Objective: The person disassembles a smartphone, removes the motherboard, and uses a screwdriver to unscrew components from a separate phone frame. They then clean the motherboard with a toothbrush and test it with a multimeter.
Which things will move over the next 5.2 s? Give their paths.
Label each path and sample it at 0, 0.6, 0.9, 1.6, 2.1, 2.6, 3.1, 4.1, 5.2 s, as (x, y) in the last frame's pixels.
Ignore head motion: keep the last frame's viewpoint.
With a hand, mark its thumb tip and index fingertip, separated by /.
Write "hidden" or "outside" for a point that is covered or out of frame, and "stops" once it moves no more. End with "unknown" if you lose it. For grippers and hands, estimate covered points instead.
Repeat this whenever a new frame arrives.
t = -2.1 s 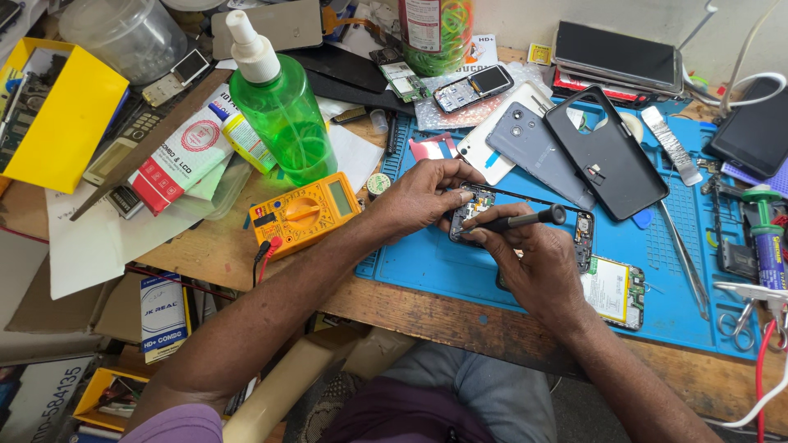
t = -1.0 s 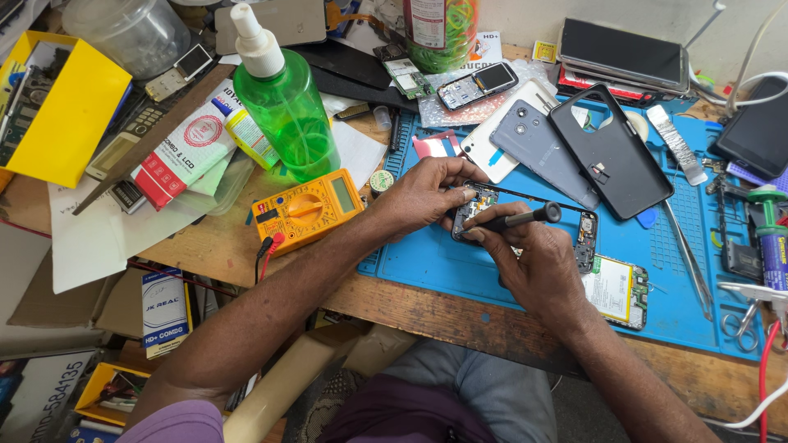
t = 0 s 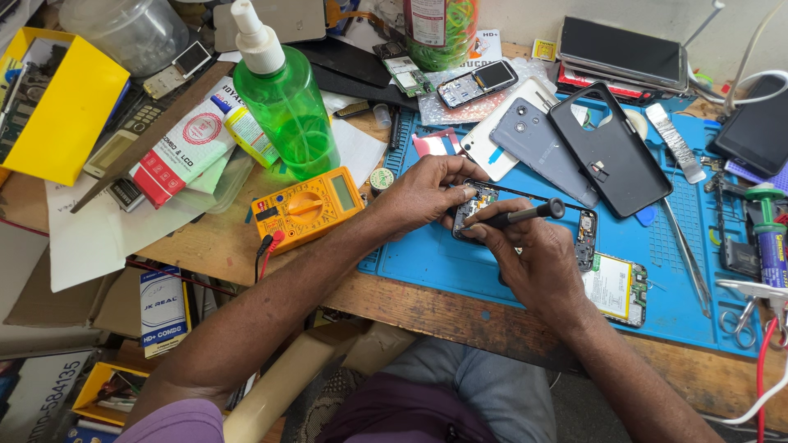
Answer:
black and silver precision screwdriver: (516, 217) (511, 217) (499, 213) (506, 215) (626, 204) (633, 217) (545, 233) (552, 250) (546, 250)
black hollow phone frame: (526, 223) (526, 223) (528, 222) (529, 223) (522, 211) (508, 206) (439, 236) (429, 241) (428, 239)
left hand: (469, 194)/(485, 181) (470, 194)/(484, 181) (473, 194)/(485, 182) (474, 195)/(484, 183) (469, 184)/(483, 173) (441, 185)/(463, 170) (486, 203)/(484, 204) (487, 221)/(483, 219) (487, 220)/(484, 217)
right hand: (481, 231)/(484, 216) (480, 230)/(481, 215) (469, 231)/(475, 218) (472, 231)/(476, 218) (584, 188)/(593, 182) (590, 210)/(603, 192) (511, 232)/(516, 212) (515, 248)/(512, 235) (508, 249)/(508, 235)

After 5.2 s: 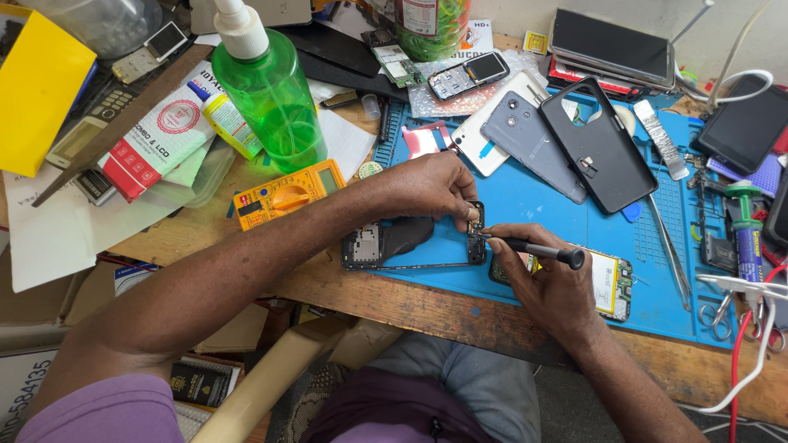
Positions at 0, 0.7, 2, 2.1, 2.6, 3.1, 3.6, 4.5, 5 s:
black and silver precision screwdriver: (532, 249) (537, 247) (518, 224) (514, 218) (526, 230) (528, 232) (529, 234) (535, 236) (680, 258)
left hand: (472, 218)/(470, 214) (473, 216)/(470, 214) (471, 215)/(466, 216) (471, 216)/(465, 218) (472, 215)/(464, 218) (471, 215)/(464, 218) (473, 217)/(465, 220) (471, 215)/(465, 217) (493, 188)/(478, 204)
right hand: (494, 248)/(494, 233) (500, 243)/(500, 233) (481, 232)/(490, 222) (479, 231)/(488, 220) (491, 232)/(496, 224) (492, 233)/(494, 226) (492, 235)/(495, 227) (499, 233)/(499, 224) (650, 244)/(640, 236)

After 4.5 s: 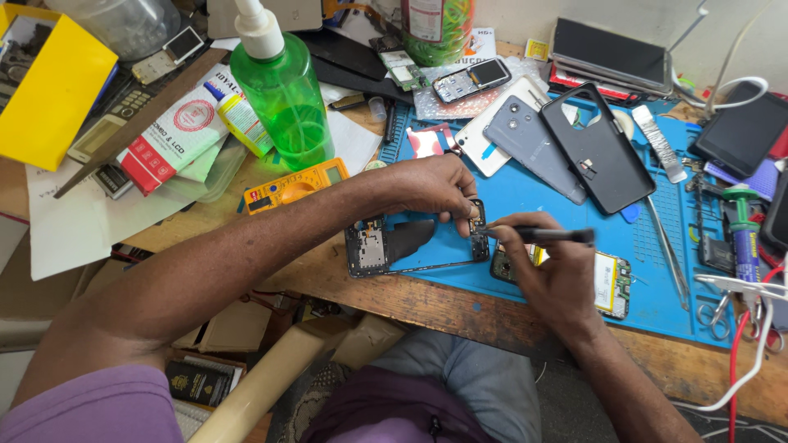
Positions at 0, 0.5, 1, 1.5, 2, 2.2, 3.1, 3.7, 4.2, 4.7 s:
black and silver precision screwdriver: (537, 235) (683, 259) (709, 298) (692, 298) (694, 297) (719, 300) (782, 333) (721, 306) hidden hidden
black hollow phone frame: (416, 240) (427, 232) (506, 155) (536, 151) (539, 160) (551, 169) stops
opened smartphone with exposed battery and motherboard: (561, 277) (561, 277) (561, 277) (561, 277) (561, 277) (561, 277) (561, 277) (552, 268) (567, 261) (548, 237)
left hand: (474, 215)/(468, 218) (496, 189)/(482, 205) (600, 137)/(573, 151) (617, 154)/(596, 155) (608, 146)/(609, 134) (622, 164)/(628, 146) (501, 285)/(534, 221) (499, 284)/(516, 220) (514, 260)/(559, 202) (554, 206)/(561, 208)
right hand: (501, 232)/(501, 224) (650, 245)/(640, 237) (668, 279)/(664, 267) (649, 281)/(643, 267) (649, 281)/(644, 267) (684, 286)/(679, 276) (768, 322)/(747, 306) (695, 295)/(742, 266) (626, 265)/(631, 233) (587, 237)/(583, 221)

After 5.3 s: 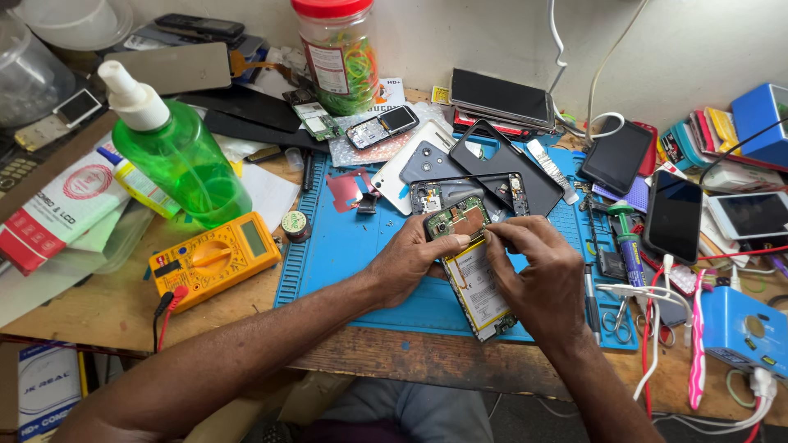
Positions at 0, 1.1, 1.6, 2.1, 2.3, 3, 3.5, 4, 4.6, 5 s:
opened smartphone with exposed battery and motherboard: (472, 271) (468, 283) (471, 285) (474, 280) (476, 279) (479, 278) (401, 136) (390, 135) (385, 132) (388, 138)
thin orange flex cable: (450, 314) (450, 314) (450, 314) (450, 314) (450, 314) (450, 314) (450, 314) (497, 230) (484, 228) hidden
left hand: (466, 238)/(476, 238) (447, 211)/(468, 240) (450, 213)/(468, 238) (449, 207)/(473, 237) (448, 208)/(473, 234) (448, 209)/(476, 229) (311, 122)/(349, 108) (299, 114)/(337, 105) (294, 116)/(326, 102) (297, 120)/(328, 105)
right hand: (489, 238)/(491, 224) (471, 259)/(458, 225) (469, 272)/(461, 234) (453, 264)/(440, 236) (450, 262)/(443, 231) (479, 288)/(470, 265) (464, 332)/(432, 302) (493, 231)/(492, 223) (384, 338)/(363, 270) (419, 288)/(412, 231)

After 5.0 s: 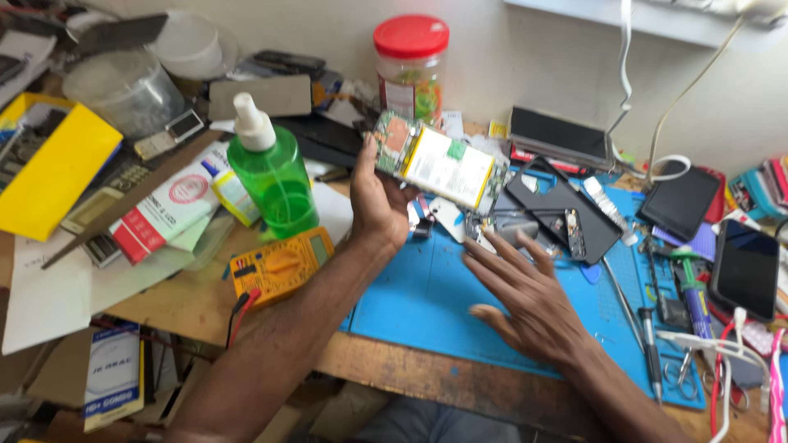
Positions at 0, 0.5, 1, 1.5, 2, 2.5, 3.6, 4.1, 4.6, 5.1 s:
opened smartphone with exposed battery and motherboard: (441, 164) (490, 266) (486, 288) stops
left hand: (367, 142)/(394, 130) (436, 191)/(495, 199) (444, 209)/(501, 213) (448, 208)/(501, 211) (449, 207)/(502, 212) (449, 209)/(503, 217) (447, 210)/(498, 219) (448, 211)/(497, 222) (449, 211)/(497, 221) (444, 212)/(491, 219)
right hand: (469, 310)/(466, 253) (530, 302)/(512, 287) (502, 271)/(509, 238) (517, 256)/(521, 238) (518, 259)/(523, 240) (519, 266)/(522, 247) (516, 264)/(515, 248) (515, 266)/(516, 250) (522, 264)/(535, 240) (504, 270)/(503, 231)

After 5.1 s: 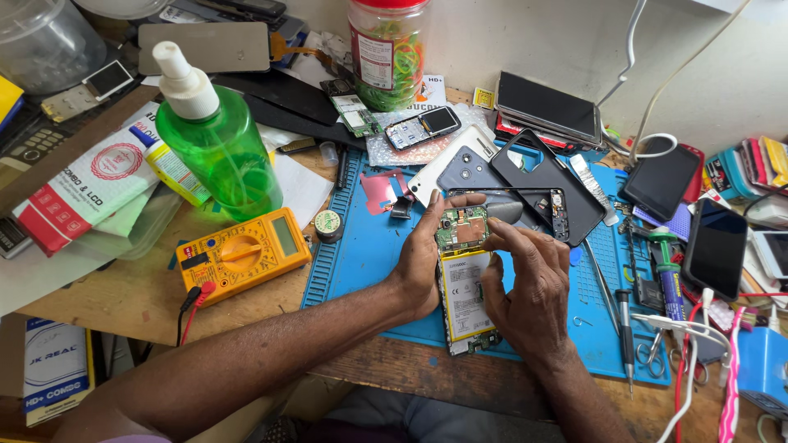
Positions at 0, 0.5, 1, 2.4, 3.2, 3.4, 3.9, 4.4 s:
opened smartphone with exposed battery and motherboard: (469, 281) (469, 281) (471, 282) (472, 285) (462, 262) (471, 262) (469, 307) (469, 305)
left hand: (431, 194)/(481, 201) (430, 195)/(478, 199) (433, 198)/(482, 202) (480, 267)/(510, 207) (473, 207)/(478, 181) (440, 194)/(470, 187) (422, 339)/(433, 260) (426, 336)/(438, 251)
right hand: (494, 258)/(496, 218) (492, 261)/(484, 221) (489, 252)/(474, 208) (533, 291)/(556, 265) (453, 349)/(524, 284) (476, 341)/(539, 272) (527, 374)/(543, 267) (588, 376)/(633, 343)

